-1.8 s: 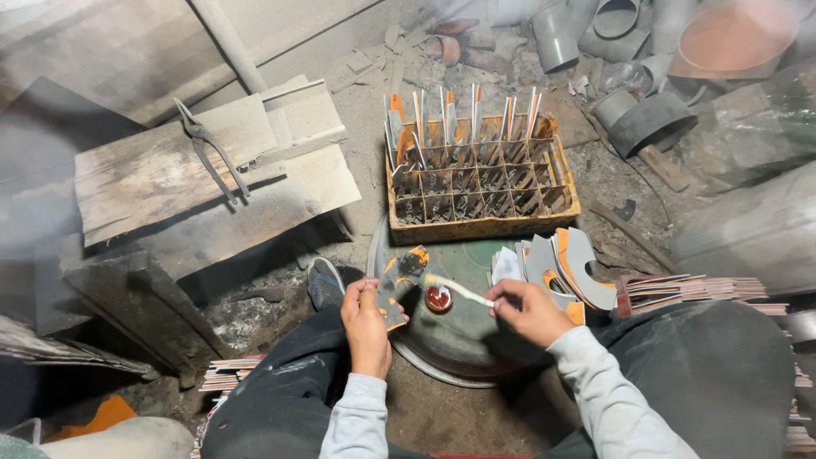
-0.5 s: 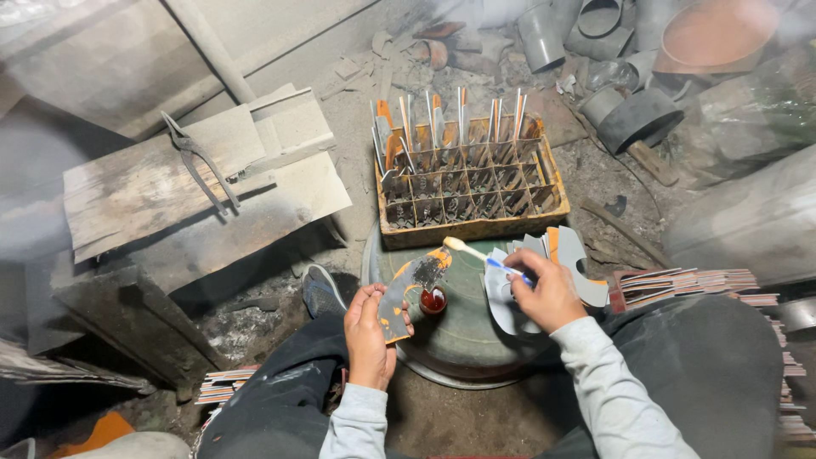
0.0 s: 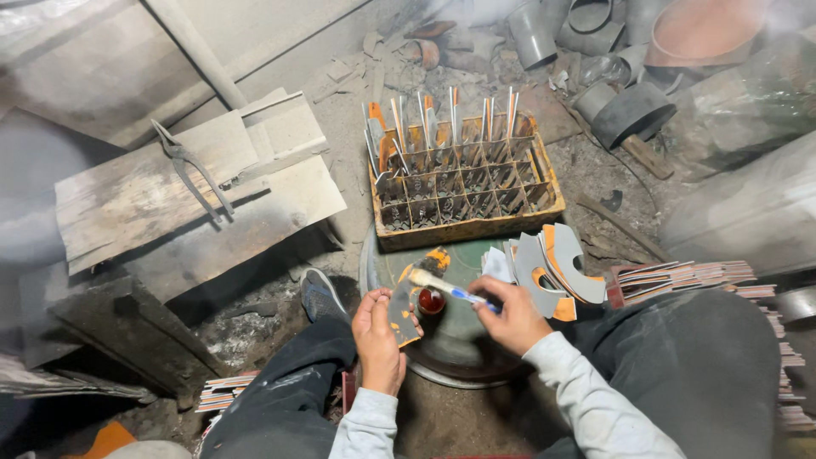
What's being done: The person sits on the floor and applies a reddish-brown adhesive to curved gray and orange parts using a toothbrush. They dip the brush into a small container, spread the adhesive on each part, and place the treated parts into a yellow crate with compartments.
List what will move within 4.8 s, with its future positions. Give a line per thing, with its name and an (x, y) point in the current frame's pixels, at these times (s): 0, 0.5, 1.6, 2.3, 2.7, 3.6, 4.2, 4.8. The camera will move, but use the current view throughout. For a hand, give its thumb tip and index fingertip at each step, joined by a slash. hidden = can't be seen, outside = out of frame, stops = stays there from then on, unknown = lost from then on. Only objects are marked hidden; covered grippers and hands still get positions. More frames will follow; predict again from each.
blue and white toothbrush: (458, 293) (469, 281) (476, 289) (474, 275) (477, 276) (446, 296) (457, 300) (461, 304)
curved gray and orange part: (405, 289) (405, 292) (396, 286) (408, 290) (409, 295) (402, 291) (359, 286) (355, 266)
left hand: (383, 296)/(391, 294) (380, 300)/(390, 295) (373, 294)/(380, 289) (386, 298)/(396, 294) (386, 299)/(397, 296) (376, 296)/(376, 290) (324, 299)/(351, 295) (346, 291)/(351, 280)
right hand: (479, 302)/(474, 291) (488, 293)/(482, 282) (498, 296)/(492, 287) (487, 295)/(480, 283) (495, 291)/(490, 278) (479, 302)/(472, 289) (477, 315)/(472, 303) (478, 312)/(474, 307)

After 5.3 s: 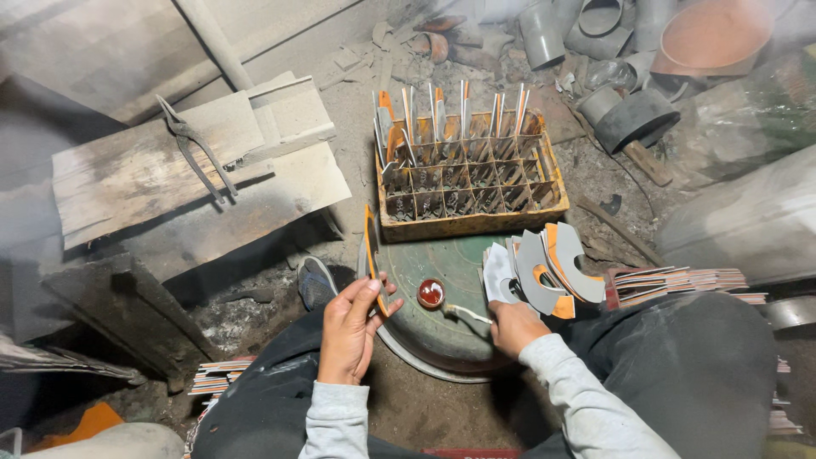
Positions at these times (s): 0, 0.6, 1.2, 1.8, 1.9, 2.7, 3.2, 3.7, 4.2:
blue and white toothbrush: (477, 316) (479, 275) (485, 282) (484, 269) (493, 258) (485, 271) (489, 263) (490, 263) (493, 269)
curved gray and orange part: (372, 259) (422, 283) (427, 283) (433, 284) (433, 282) stops
left hand: (373, 284)/(384, 278) (407, 315)/(399, 291) (409, 315)/(401, 288) (416, 317)/(409, 290) (416, 316)/(410, 291) (422, 316)/(414, 291) stops
right hand: (495, 324)/(494, 316) (503, 287)/(498, 276) (507, 288)/(503, 276) (508, 281)/(503, 269) (512, 281)/(507, 268) (512, 285)/(505, 271) (511, 283)/(503, 271) (512, 283)/(506, 271) (517, 283)/(511, 271)

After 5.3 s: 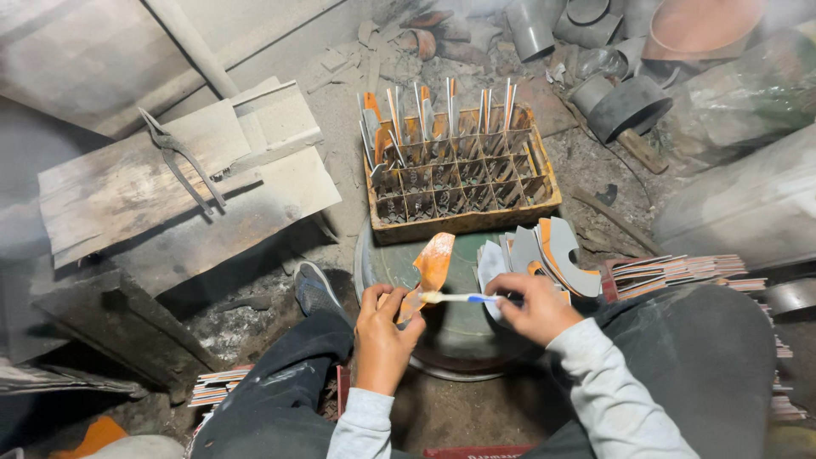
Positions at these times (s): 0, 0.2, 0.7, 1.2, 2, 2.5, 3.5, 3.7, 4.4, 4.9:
blue and white toothbrush: (471, 298) (494, 263) (494, 259) (501, 255) (504, 258) (484, 271) (448, 295) (449, 297) (475, 271) (445, 289)
curved gray and orange part: (427, 278) (433, 287) (435, 281) (399, 250) (438, 271) (436, 300) (374, 266) (380, 267) (379, 266) (396, 270)
left hand: (413, 314)/(402, 291) (417, 319)/(409, 293) (419, 318)/(411, 291) (416, 302)/(400, 281) (419, 316)/(381, 272) (415, 334)/(402, 288) (374, 310)/(349, 278) (377, 309)/(353, 277) (379, 308)/(354, 283) (395, 312)/(372, 289)
right hand: (500, 302)/(492, 291) (521, 273)/(514, 262) (519, 275)/(511, 264) (499, 284)/(493, 269) (483, 285)/(487, 296) (473, 298)/(481, 309) (468, 313)/(467, 296) (466, 314)/(465, 296) (495, 281)/(491, 281) (468, 295)/(465, 285)

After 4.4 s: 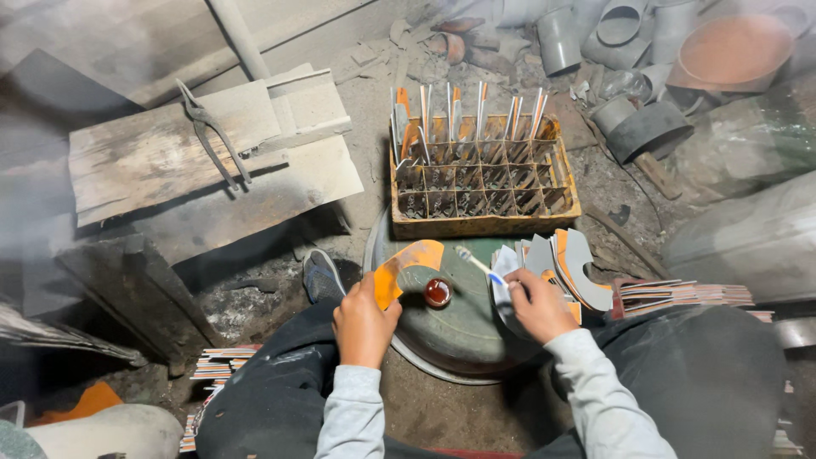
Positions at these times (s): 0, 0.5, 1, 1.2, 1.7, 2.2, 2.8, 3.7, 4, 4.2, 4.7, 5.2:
blue and white toothbrush: (491, 274) (461, 289) (486, 269) (489, 252) (470, 249) (459, 255) (454, 286) (469, 293) (460, 299) (466, 304) (486, 329) (492, 272)
curved gray and orange part: (399, 260) (414, 266) (418, 259) (427, 264) (443, 277) (435, 279) (418, 265) (399, 256) (404, 257) (404, 257) (407, 261) (419, 267)
left hand: (396, 302)/(374, 274) (410, 307)/(389, 282) (416, 306)/(390, 259) (420, 311)/(404, 262) (429, 328)/(419, 280) (430, 323)/(413, 283) (417, 308)/(396, 270) (402, 296)/(376, 261) (408, 298)/(383, 261) (407, 298)/(382, 262) (408, 306)/(388, 267) (413, 313)/(398, 271)
right hand: (510, 285)/(506, 285) (483, 297)/(482, 287) (503, 284)/(502, 276) (496, 269)/(495, 263) (477, 267)/(475, 263) (472, 271)/(470, 265) (478, 292)/(479, 285) (482, 305)/(486, 300) (472, 310)/(477, 306) (479, 307)/(480, 308) (497, 329)/(499, 324) (505, 288)/(505, 281)

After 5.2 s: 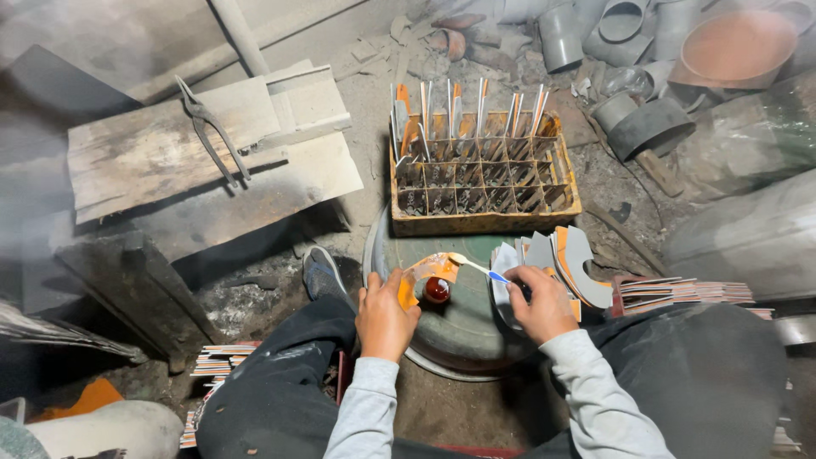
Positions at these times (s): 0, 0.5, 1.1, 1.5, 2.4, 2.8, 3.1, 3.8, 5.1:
blue and white toothbrush: (493, 274) (497, 277) (490, 292) (507, 271) (479, 288) (476, 291) (474, 291) (471, 284) (508, 270)
right hand: (507, 290)/(506, 283) (512, 293)/(510, 285) (511, 296)/(508, 287) (523, 284)/(522, 277) (492, 301)/(490, 293) (493, 304)/(491, 296) (495, 302)/(493, 294) (481, 300)/(479, 294) (520, 284)/(521, 277)

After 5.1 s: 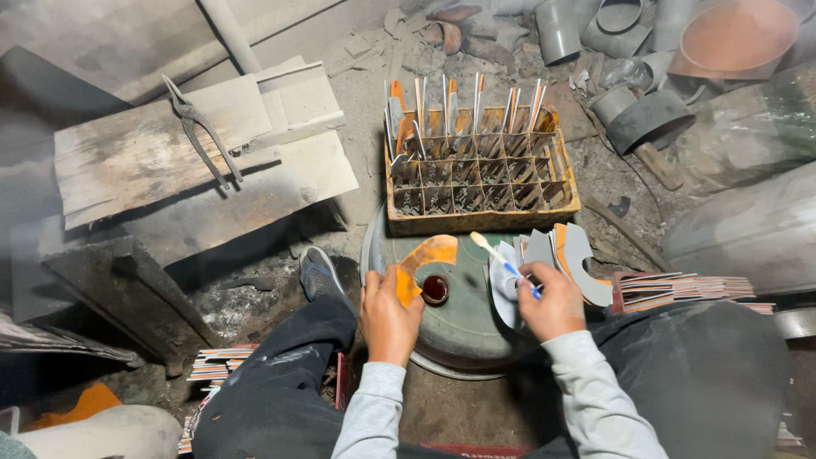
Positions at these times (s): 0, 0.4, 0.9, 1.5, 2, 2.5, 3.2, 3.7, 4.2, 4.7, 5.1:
blue and white toothbrush: (507, 266) (451, 288) (492, 276) (476, 284) (464, 299) (477, 314) (503, 281) (512, 294) (524, 247) (527, 267) (515, 271)
curved gray and orange part: (416, 258) (419, 258) (410, 253) (386, 251) (387, 246) (378, 254) (433, 283) (455, 308) (471, 326) (470, 326) (479, 333)
left hand: (418, 299)/(395, 265) (423, 300)/(397, 265) (416, 297)/(391, 266) (402, 292)/(375, 261) (402, 291)/(379, 260) (394, 286)/(377, 259) (410, 304)/(443, 298) (421, 325)/(467, 326) (433, 343)/(477, 346) (432, 340)/(479, 347) (443, 352)/(484, 354)
right hand: (520, 281)/(521, 273) (470, 297)/(468, 288) (511, 289)/(509, 281) (495, 296)/(493, 287) (477, 303)/(478, 300) (492, 319)/(494, 319) (523, 291)/(516, 282) (532, 288)/(525, 281) (551, 256)/(546, 246) (553, 268)/(547, 260) (541, 271)/(535, 262)

